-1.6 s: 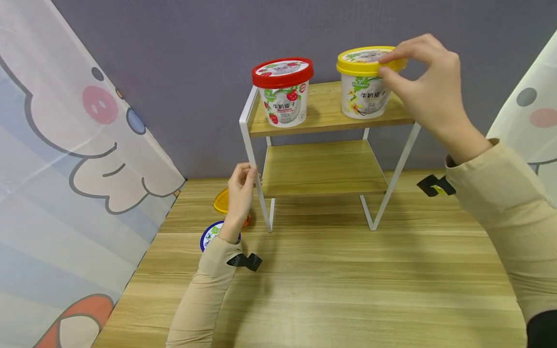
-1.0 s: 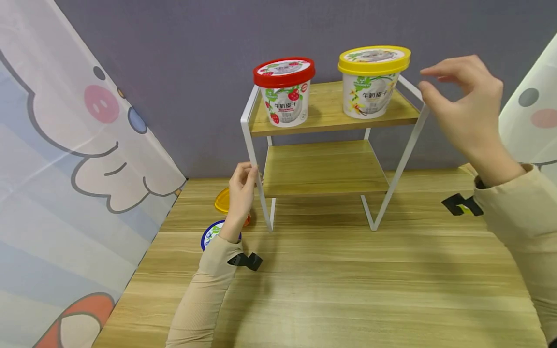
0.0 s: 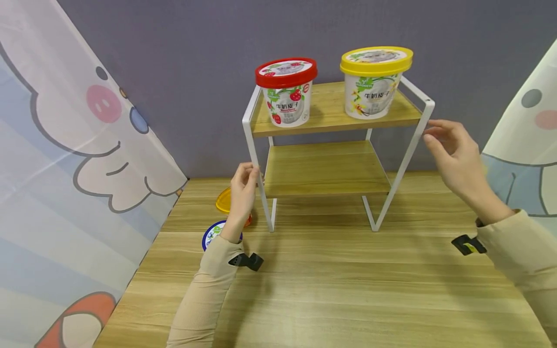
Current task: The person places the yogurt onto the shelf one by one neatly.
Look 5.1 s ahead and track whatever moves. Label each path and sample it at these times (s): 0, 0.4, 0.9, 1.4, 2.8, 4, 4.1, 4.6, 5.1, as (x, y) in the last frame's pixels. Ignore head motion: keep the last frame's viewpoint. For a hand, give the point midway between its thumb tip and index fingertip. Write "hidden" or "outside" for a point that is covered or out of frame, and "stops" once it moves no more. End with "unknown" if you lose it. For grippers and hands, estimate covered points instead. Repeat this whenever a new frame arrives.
white yogurt tub with blue lid: (218, 238) (218, 238) (218, 238) (218, 238) (218, 238) (218, 238) (218, 238) (218, 238) (239, 241)
left hand: (256, 168) (256, 168) (256, 168) (256, 168) (250, 186) (234, 242) (233, 241) (228, 243) (225, 243)
right hand: (434, 126) (423, 143) (412, 153) stops

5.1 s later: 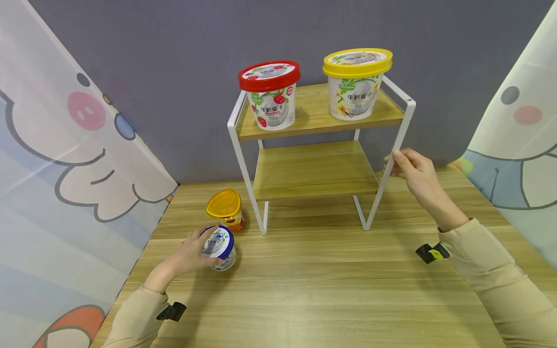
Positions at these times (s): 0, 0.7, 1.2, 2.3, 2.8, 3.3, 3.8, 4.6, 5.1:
white yogurt tub with blue lid: (219, 247) (220, 247) (221, 247) (241, 234) (262, 224) (289, 212) (311, 200) (336, 186) (341, 182)
left hand: (215, 247) (216, 247) (216, 245) (240, 234) (265, 224) (294, 211) (320, 196) (346, 179) (351, 174)

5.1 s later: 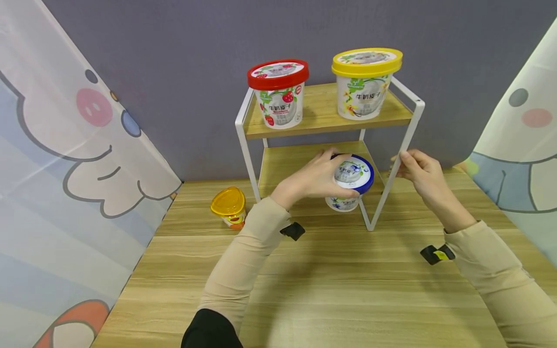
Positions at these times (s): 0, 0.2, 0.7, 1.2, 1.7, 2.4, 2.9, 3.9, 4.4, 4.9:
white yogurt tub with blue lid: (350, 182) (351, 179) (350, 175) (350, 175) (351, 171) (353, 167) stops
left hand: (358, 174) (359, 171) (359, 174) (347, 181) (349, 176) (353, 170) (355, 167) (356, 164) (345, 170) (337, 187)

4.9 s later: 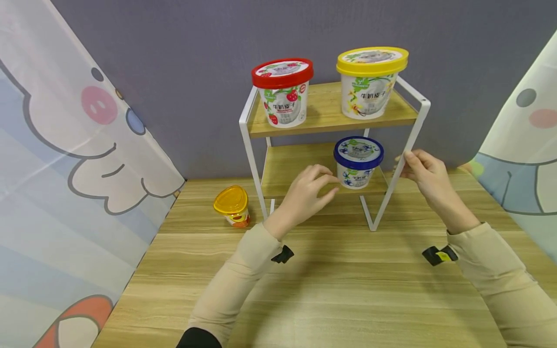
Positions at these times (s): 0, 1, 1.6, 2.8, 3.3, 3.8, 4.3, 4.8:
left hand: (340, 186) (314, 218) (281, 227) (230, 219) (224, 210) (232, 201) (236, 200) (238, 202)

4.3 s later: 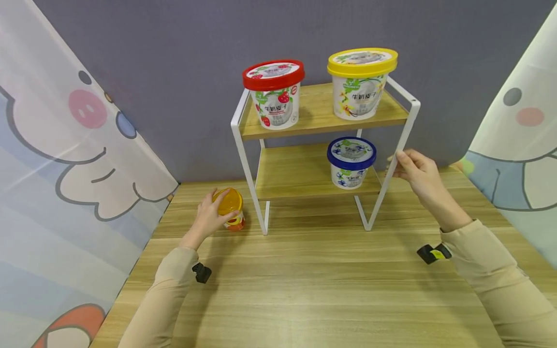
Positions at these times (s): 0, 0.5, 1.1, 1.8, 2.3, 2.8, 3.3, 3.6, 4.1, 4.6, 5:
orange cup with triangular lid: (228, 208) (228, 208) (227, 208) (226, 210) (228, 213) (231, 217) (240, 218) (250, 216) (270, 207) (284, 191) (288, 182)
left hand: (230, 203) (232, 204) (233, 205) (232, 208) (234, 211) (238, 216) (249, 218) (262, 219) (285, 210) (301, 191) (305, 177)

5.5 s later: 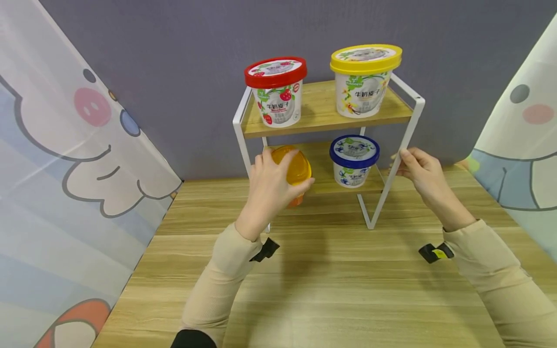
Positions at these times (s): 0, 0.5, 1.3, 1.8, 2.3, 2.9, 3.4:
orange cup with triangular lid: (289, 173) (289, 169) (287, 167) (285, 166) stops
left hand: (306, 165) (303, 159) (302, 158) (294, 168) (291, 165) (291, 160) (291, 158)

